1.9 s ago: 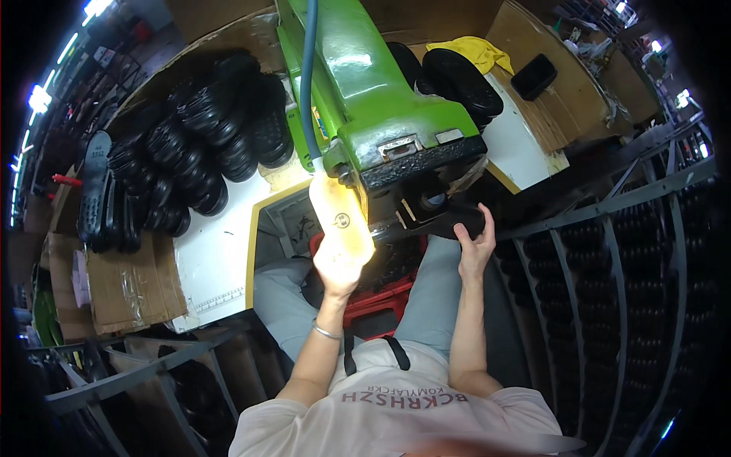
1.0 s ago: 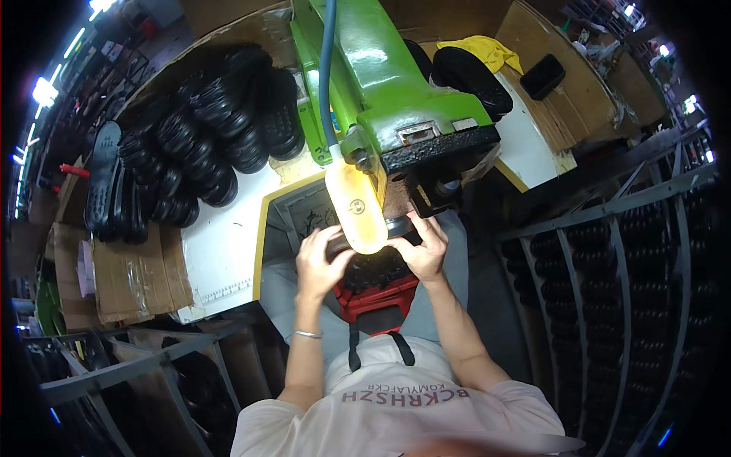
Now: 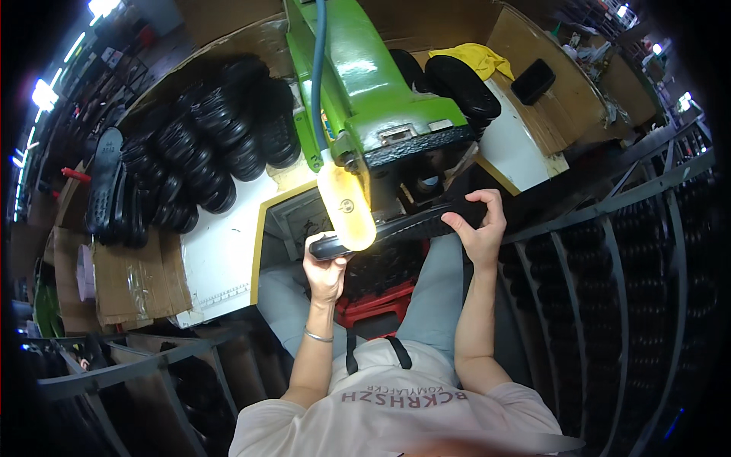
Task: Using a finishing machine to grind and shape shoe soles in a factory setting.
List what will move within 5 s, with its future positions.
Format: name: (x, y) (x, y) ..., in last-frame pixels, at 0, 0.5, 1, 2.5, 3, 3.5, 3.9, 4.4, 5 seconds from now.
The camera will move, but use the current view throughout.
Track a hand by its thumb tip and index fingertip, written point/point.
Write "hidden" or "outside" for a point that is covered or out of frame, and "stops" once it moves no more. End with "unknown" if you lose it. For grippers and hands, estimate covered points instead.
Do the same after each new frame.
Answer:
black rubber shoe sole: (400, 226) (427, 214) (387, 228) (418, 222) (393, 220) (342, 243) (441, 243) (431, 88) (411, 72)
left hand: (343, 261)/(330, 237) (400, 242)/(382, 218) (323, 262)/(319, 240) (382, 240)/(354, 223) (361, 242)/(330, 230) (308, 270)/(286, 265) (336, 266)/(315, 255) (322, 250)/(316, 250) (223, 100)/(213, 96)
right hand: (445, 213)/(470, 198) (476, 197)/(492, 186) (427, 211)/(455, 192) (484, 217)/(484, 192) (468, 204)/(473, 176) (389, 243)/(415, 199) (485, 265)/(495, 239) (430, 117)/(445, 104) (434, 213)/(436, 206)

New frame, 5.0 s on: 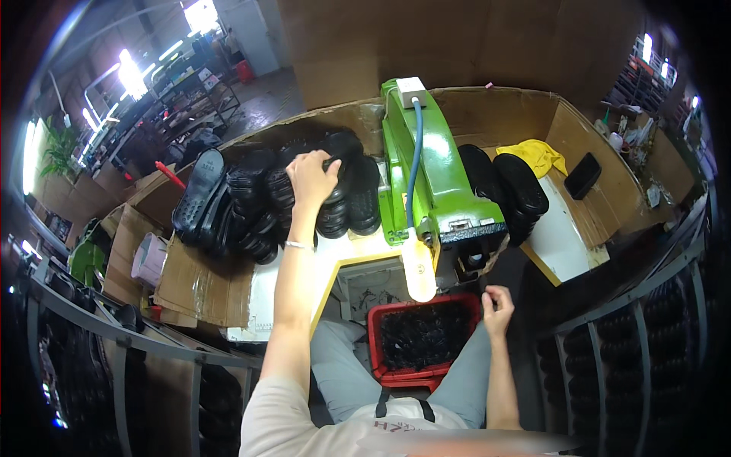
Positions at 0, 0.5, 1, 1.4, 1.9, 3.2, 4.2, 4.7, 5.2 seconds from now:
black rubber shoe sole: (328, 154) (333, 139) (349, 321) (465, 310) (435, 301) (442, 308) (406, 310) (485, 291) (430, 304)
left hand: (336, 163)/(328, 157) (282, 133)/(280, 137) (286, 326)/(283, 329) (429, 321)/(409, 301) (401, 314)/(384, 296) (439, 315)/(432, 301) (355, 319)/(345, 308) (445, 304)/(429, 289) (392, 312)/(369, 304)
right hand: (486, 295)/(489, 290) (452, 319)/(453, 315) (427, 337)/(445, 300) (510, 307)/(535, 284) (478, 295)/(507, 271) (460, 313)/(467, 301) (452, 308)/(478, 285) (518, 298)/(548, 280) (468, 304)/(498, 286)

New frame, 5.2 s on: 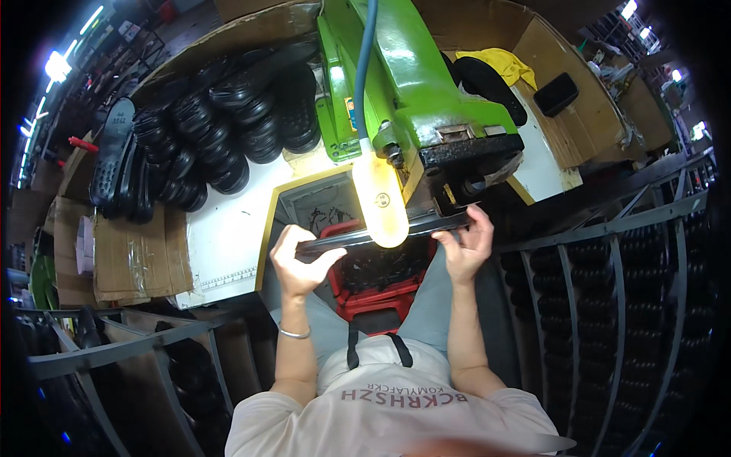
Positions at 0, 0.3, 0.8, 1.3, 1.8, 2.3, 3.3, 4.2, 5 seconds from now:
black rubber shoe sole: (386, 233) (405, 230) (409, 223) (358, 237) (399, 229) (444, 224) (404, 255) (413, 233) (393, 253)
left hand: (341, 250)/(312, 245) (369, 249)/(340, 243) (373, 238)/(346, 233) (322, 259)/(305, 255) (399, 241)/(382, 220) (401, 245)/(384, 222) (400, 259)/(400, 248) (396, 251)/(379, 231) (380, 268)/(367, 252)
right hand: (432, 231)/(468, 209) (457, 226)/(492, 204) (461, 220)/(493, 197) (394, 239)/(423, 215) (401, 235)/(409, 209) (479, 221)/(498, 216) (412, 267)/(416, 240) (457, 233)/(449, 207) (414, 263)/(427, 233)

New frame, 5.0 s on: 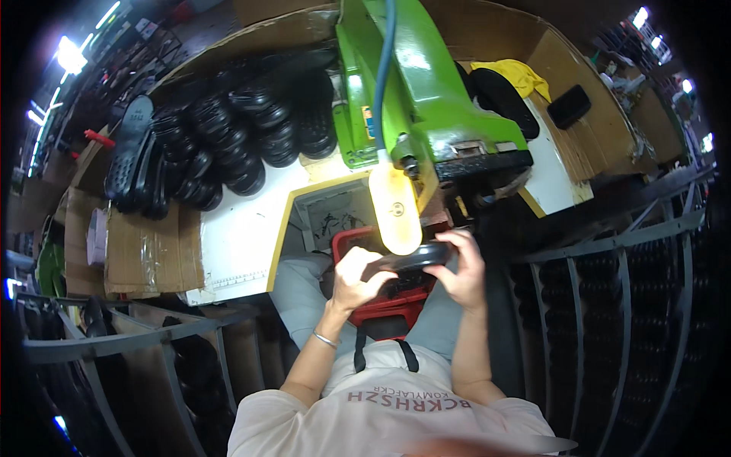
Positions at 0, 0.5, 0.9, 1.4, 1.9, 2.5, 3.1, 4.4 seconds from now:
black rubber shoe sole: (409, 258) (594, 201) (561, 170) (554, 167) stops
black rubber shoe sole: (280, 78) (279, 82) (242, 119) (402, 260) (400, 237) (399, 242) (389, 240) (416, 240)
left hand: (393, 273)/(382, 256) (258, 106)/(245, 86) (214, 190)/(194, 180) (353, 288)/(340, 271) (349, 257)/(336, 240) (356, 270)/(338, 245) (350, 261)/(331, 240) (418, 246)/(408, 233)
right hand: (428, 270)/(442, 240) (580, 245)/(588, 236) (552, 219)/(548, 205) (465, 250)/(484, 210) (456, 228)/(486, 197) (452, 232)/(490, 204) (443, 229)/(482, 198) (431, 246)/(434, 230)

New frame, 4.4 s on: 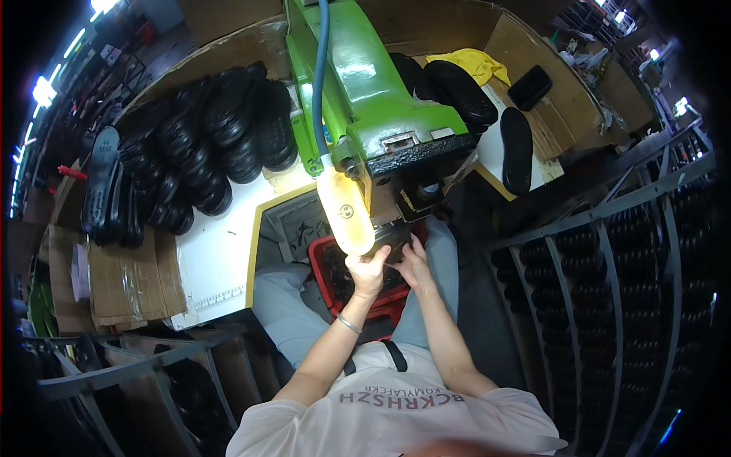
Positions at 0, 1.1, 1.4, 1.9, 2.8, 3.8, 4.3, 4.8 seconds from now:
black rubber shoe sole: (386, 240) (346, 249) (366, 241) (391, 234) (343, 262) (416, 218) (397, 225) (391, 239)
left hand: (388, 245)/(376, 234) (291, 275)/(277, 268) (356, 253)/(339, 239) (390, 245)/(375, 232) (327, 280)/(309, 265) (396, 240)/(359, 220) (356, 248)/(322, 240) (341, 266)/(295, 243)
right hand: (403, 244)/(404, 227) (387, 243)/(412, 211) (379, 243)/(400, 218) (420, 235)/(422, 222) (375, 270)/(384, 234) (491, 201)/(484, 181) (469, 203)/(467, 181) (462, 228)/(464, 202)

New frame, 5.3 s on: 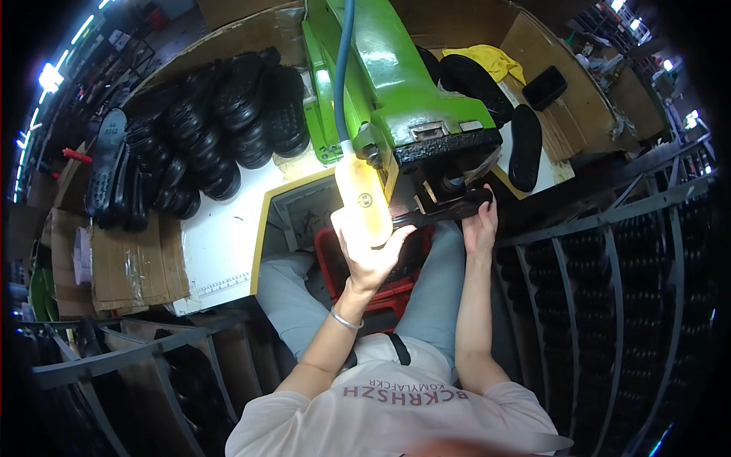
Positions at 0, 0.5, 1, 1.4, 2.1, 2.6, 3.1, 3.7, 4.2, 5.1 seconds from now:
black rubber shoe sole: (428, 213) (406, 219) (536, 263) (536, 145) (513, 128) (507, 133) stops
black rubber shoe sole: (239, 90) (239, 90) (239, 90) (239, 90) (239, 90) (219, 93) (261, 265) (398, 224) (340, 237) (392, 227)
left hand: (405, 234)/(369, 212) (354, 240)/(315, 218) (381, 240)/(385, 220) (397, 262)/(395, 269) (248, 113)/(235, 103) (226, 99)/(225, 105) (195, 300)/(202, 300) (359, 247)/(332, 236) (293, 256)/(279, 242) (394, 238)/(383, 222)
right hand: (486, 203)/(486, 185) (467, 208)/(488, 184) (560, 284)/(582, 266) (514, 167)/(531, 168) (490, 167)/(499, 149) (517, 175)/(530, 162) (395, 257)/(402, 222) (440, 217)/(472, 185) (373, 236)/(419, 194) (413, 230)/(416, 217)

